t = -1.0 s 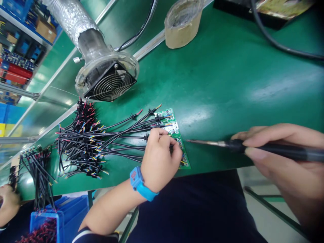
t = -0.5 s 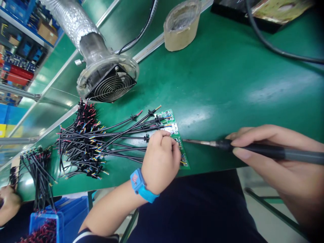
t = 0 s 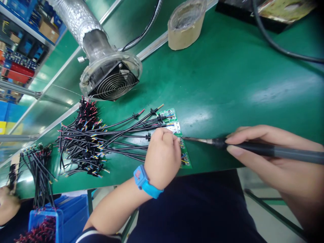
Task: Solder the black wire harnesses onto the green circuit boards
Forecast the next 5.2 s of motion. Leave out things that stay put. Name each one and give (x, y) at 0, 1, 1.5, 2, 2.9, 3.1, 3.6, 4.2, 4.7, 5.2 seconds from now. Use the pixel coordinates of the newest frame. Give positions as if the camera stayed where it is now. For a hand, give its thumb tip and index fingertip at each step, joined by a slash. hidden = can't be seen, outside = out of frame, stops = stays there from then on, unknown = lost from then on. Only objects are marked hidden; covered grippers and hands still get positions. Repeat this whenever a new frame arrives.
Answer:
soldering iron: (251, 148) (270, 136) (281, 136) (283, 137) (259, 141) (256, 140) (266, 139) (249, 138) (246, 140) (251, 129)
left hand: (177, 139)/(179, 142) (177, 138)/(178, 142) (167, 128)/(163, 127) (169, 121)/(164, 121) (172, 130)/(170, 135) (171, 129)/(170, 134) (172, 129)/(170, 133) (171, 127)/(170, 131) stops
right hand: (228, 144)/(229, 143) (240, 133)/(251, 128) (244, 131)/(252, 128) (240, 132)/(243, 127) (224, 135)/(225, 134) (224, 135)/(222, 135) (232, 133)/(233, 132) (223, 133)/(221, 132) (220, 135)/(218, 134) (223, 125)/(222, 124)

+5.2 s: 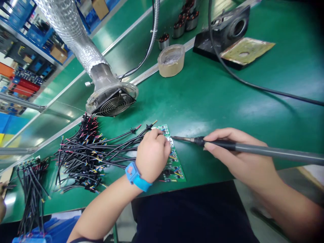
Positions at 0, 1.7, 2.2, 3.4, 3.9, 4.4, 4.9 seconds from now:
soldering iron: (228, 145) (241, 132) (239, 132) (225, 133) (218, 133) (217, 133) (222, 132)
left hand: (167, 140)/(166, 144) (167, 139)/(163, 133) (161, 127)/(161, 129) (163, 131)/(162, 134) stops
right hand: (206, 142)/(206, 140) (215, 124)/(215, 123) (213, 125)/(212, 125) (203, 129)/(202, 129) (197, 130)/(198, 129) (196, 132)/(197, 129) (201, 128)/(201, 126)

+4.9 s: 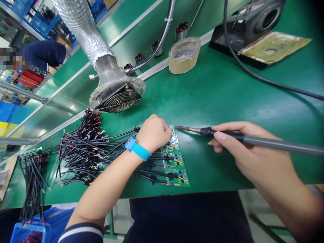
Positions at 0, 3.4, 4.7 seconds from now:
soldering iron: (238, 138) hidden outside
left hand: (167, 129)/(167, 136) (60, 172)/(62, 162) (27, 155)/(53, 153)

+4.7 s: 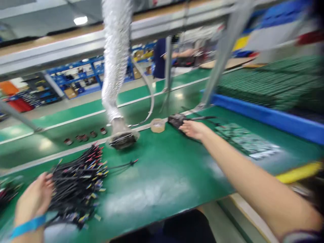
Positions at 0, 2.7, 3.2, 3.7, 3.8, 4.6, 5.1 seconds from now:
green circuit board strip: (234, 137) (225, 130) (228, 152) (151, 181) (150, 183) (144, 178) (137, 167)
green circuit board strip: (243, 135) (237, 129) (248, 150) (166, 182) (165, 183) (162, 178) (161, 176)
green circuit board strip: hidden hidden hidden (222, 163) (222, 163) (222, 163) (220, 152)
green circuit board strip: hidden hidden hidden (233, 162) (233, 162) (233, 162) (233, 151)
right hand: (172, 128)/(171, 129) (237, 133)/(244, 131) (233, 167)/(258, 159) (164, 186)/(167, 176) (163, 179)/(162, 179) unknown

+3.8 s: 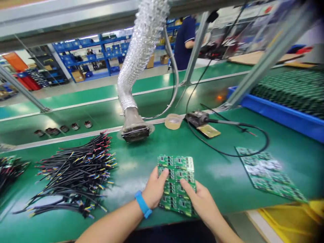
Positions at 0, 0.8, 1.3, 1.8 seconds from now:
green circuit board strip: (167, 182) (163, 178) (152, 163) (162, 176)
green circuit board strip: (184, 185) (181, 180) (180, 177) (174, 174)
green circuit board strip: (258, 173) (258, 173) (251, 159) (218, 195)
green circuit board strip: (276, 175) (276, 175) (269, 160) (234, 197)
left hand: (169, 168)/(170, 164) (170, 170)/(165, 168) (170, 172)/(167, 154) (199, 182)/(196, 178)

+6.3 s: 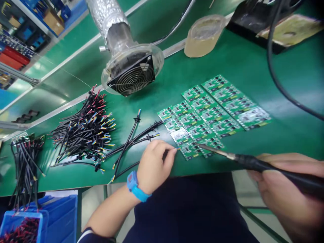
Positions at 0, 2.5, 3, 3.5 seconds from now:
soldering iron: (263, 167) hidden hidden (238, 136)
bunch of red-tipped black wires: hidden (87, 108) (47, 102) (108, 129)
left hand: (176, 152)/(177, 153) (91, 108)/(90, 105) (52, 98)/(52, 97) (97, 124)/(97, 110)

